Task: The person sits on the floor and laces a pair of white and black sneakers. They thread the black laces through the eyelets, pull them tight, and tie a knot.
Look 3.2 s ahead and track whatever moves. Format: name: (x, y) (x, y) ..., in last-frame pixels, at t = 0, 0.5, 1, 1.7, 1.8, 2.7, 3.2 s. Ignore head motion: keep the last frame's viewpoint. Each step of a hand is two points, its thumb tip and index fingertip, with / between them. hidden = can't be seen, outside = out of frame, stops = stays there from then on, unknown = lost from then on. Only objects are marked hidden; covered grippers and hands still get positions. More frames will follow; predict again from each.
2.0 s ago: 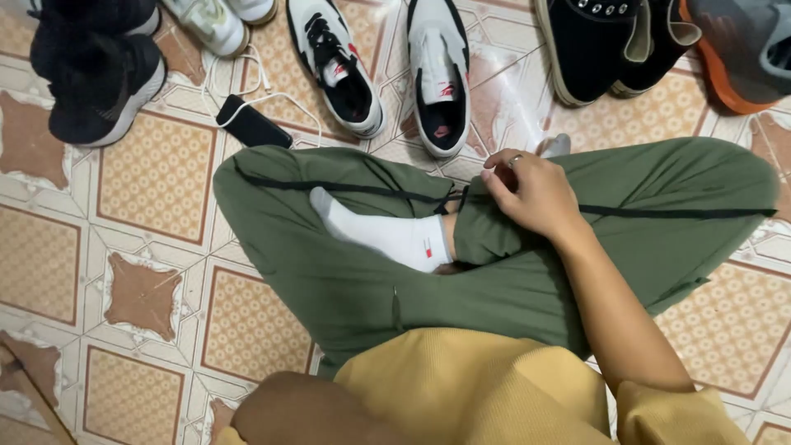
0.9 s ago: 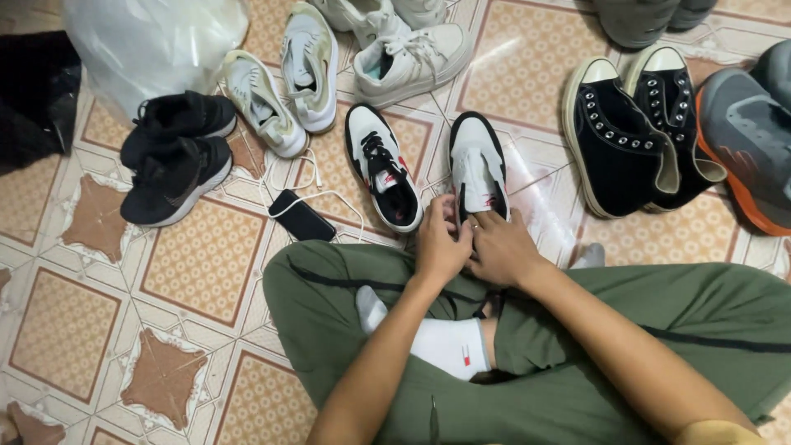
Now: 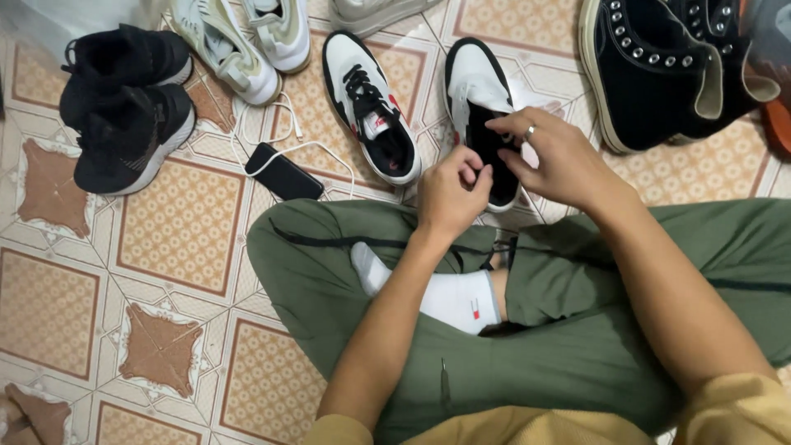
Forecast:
black shoelace: (489, 253) (502, 242) (522, 245) (545, 268) (546, 272) (499, 277) (500, 285)
left hand: (489, 172)/(477, 172) (511, 267)/(513, 241) (533, 266)/(536, 260) (444, 284)/(451, 283) (411, 286)/(419, 284) (233, 281)/(232, 274) (223, 269)/(218, 262)
right hand: (505, 157)/(495, 127) (542, 213)/(539, 208) (541, 264)/(546, 258) (738, 290)/(743, 292) (755, 297)/(754, 297) outside outside

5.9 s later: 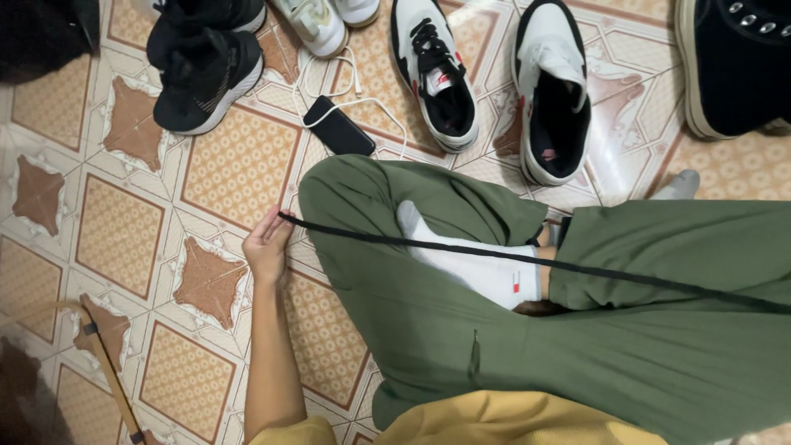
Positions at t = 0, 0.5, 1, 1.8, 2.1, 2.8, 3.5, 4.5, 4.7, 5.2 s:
black shoelace: (556, 263) (546, 260) (721, 240) (572, 178) (572, 187) (578, 196) (574, 187) (587, 70) (587, 71) (587, 65)
left hand: (292, 224)/(275, 209) (187, 216)/(187, 211) (545, 137)/(545, 133) (560, 138)/(568, 131) (540, 126)/(545, 119) (529, 80)/(533, 69) (562, 46)/(559, 40) (565, 70)/(574, 63) stops

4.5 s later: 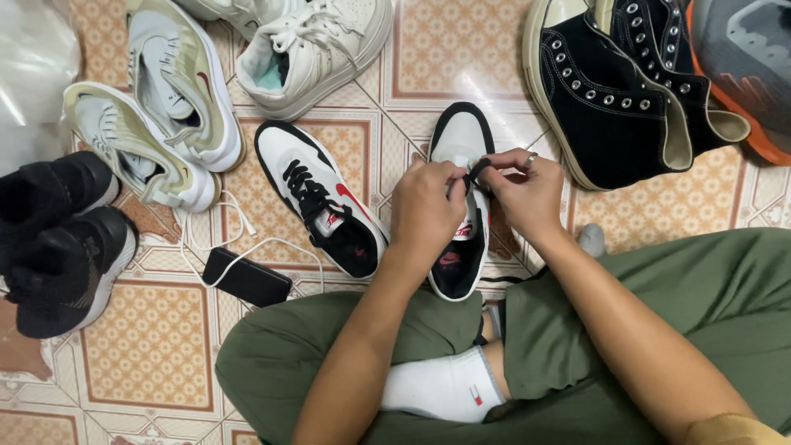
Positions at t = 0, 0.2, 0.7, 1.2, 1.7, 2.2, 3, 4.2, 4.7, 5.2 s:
white and black sneaker, initially unlaced: (460, 200) (462, 198) (461, 196) (456, 198) (451, 197) (444, 202) (434, 203) stops
black shoelace: (478, 171) (479, 169) (476, 168) (468, 167) (461, 171) (452, 178) (440, 199) (619, 294) (673, 155) outside
left hand: (456, 184)/(462, 175) (462, 183)/(467, 174) (459, 177)/(469, 165) (457, 180)/(463, 169) (451, 181)/(459, 171) (432, 195)/(440, 191) (396, 254)/(397, 234) (373, 229)/(364, 213) (277, 223)/(262, 205) (157, 257)/(142, 253)
right hand: (483, 169)/(486, 158) (482, 172)/(486, 159) (486, 170)/(483, 158) (486, 170)/(481, 164) (467, 175)/(481, 169) (461, 183)/(467, 173) (456, 182)/(448, 177) unknown

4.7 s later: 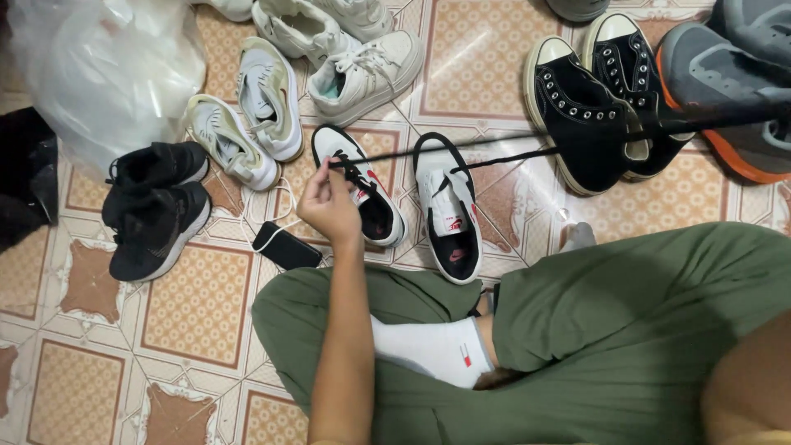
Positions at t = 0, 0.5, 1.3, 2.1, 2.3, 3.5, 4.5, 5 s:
white and black sneaker, initially unlaced: (447, 208) (447, 208) (447, 208) (447, 208) (447, 208) (447, 192) stops
black shoelace: (618, 133) (510, 22) (537, 49) (542, 117) (531, 117) stops
left hand: (331, 171)/(324, 158) (245, 184)/(235, 184) (250, 190)/(243, 182) (409, 156)/(406, 149) (416, 155)/(413, 148) (419, 161)/(418, 156) (429, 173)/(421, 153) (426, 168)/(422, 154)

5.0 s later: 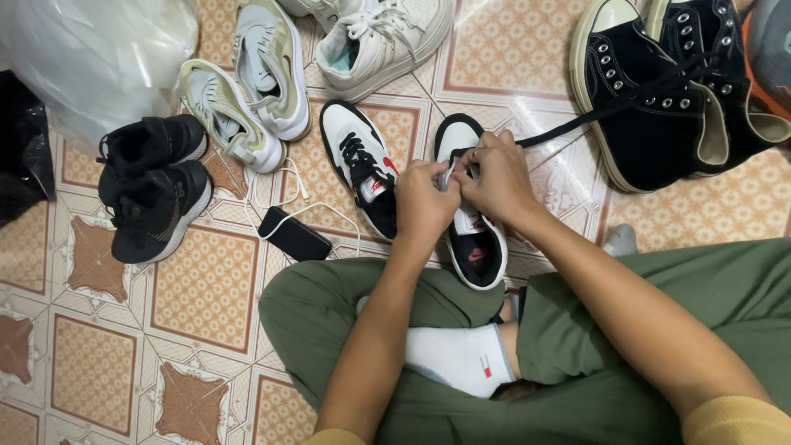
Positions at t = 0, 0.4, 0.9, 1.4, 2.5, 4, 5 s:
black shoelace: (581, 121) (579, 123) (572, 132) (560, 136) (567, 127) stops
left hand: (449, 181)/(445, 163) (450, 179)/(449, 162) (448, 180)/(448, 163) (445, 180)/(450, 162) (445, 184)/(451, 179) (462, 175)/(462, 168) (465, 177)/(466, 169)
right hand: (458, 179)/(464, 175) (471, 179)/(474, 180) (480, 202)/(483, 201) (482, 213)/(485, 200) (471, 181)/(476, 179) (475, 171)/(464, 145) (472, 215)/(474, 205)

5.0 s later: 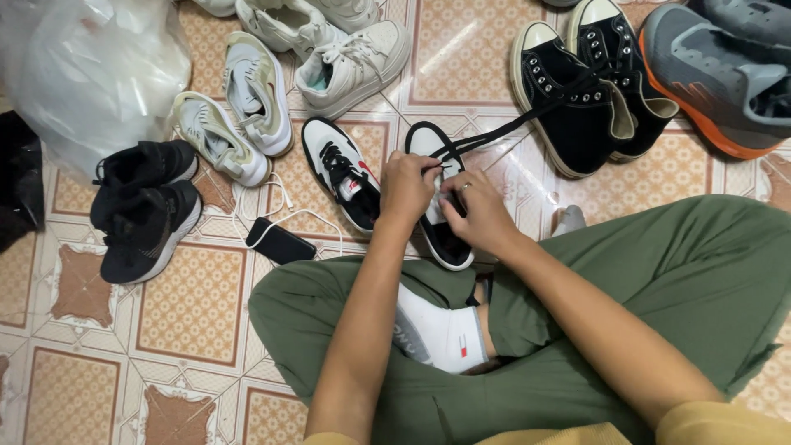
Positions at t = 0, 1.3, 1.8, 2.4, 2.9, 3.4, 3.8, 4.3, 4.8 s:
white and black sneaker, initially unlaced: (439, 195) (451, 210) (453, 227) (444, 196) (435, 214) (431, 213) (431, 213) (430, 221) (432, 214)
black shoelace: (513, 125) (509, 146) (493, 195) (486, 440) (471, 390) (453, 315) (450, 298) (443, 288) (443, 279)
left hand: (436, 172)/(437, 166) (443, 184)/(445, 178) (443, 221)/(451, 217) outside outside outside (426, 201)/(423, 193) (415, 197)/(419, 191) (417, 187)/(416, 186)
right hand: (444, 200)/(444, 191) (429, 272)/(448, 269) (433, 253)/(442, 250) (419, 272)/(434, 271) (423, 284)/(438, 273) (475, 238)/(464, 235) (435, 194)/(435, 183) (426, 191)/(434, 195) (431, 200)/(444, 195)

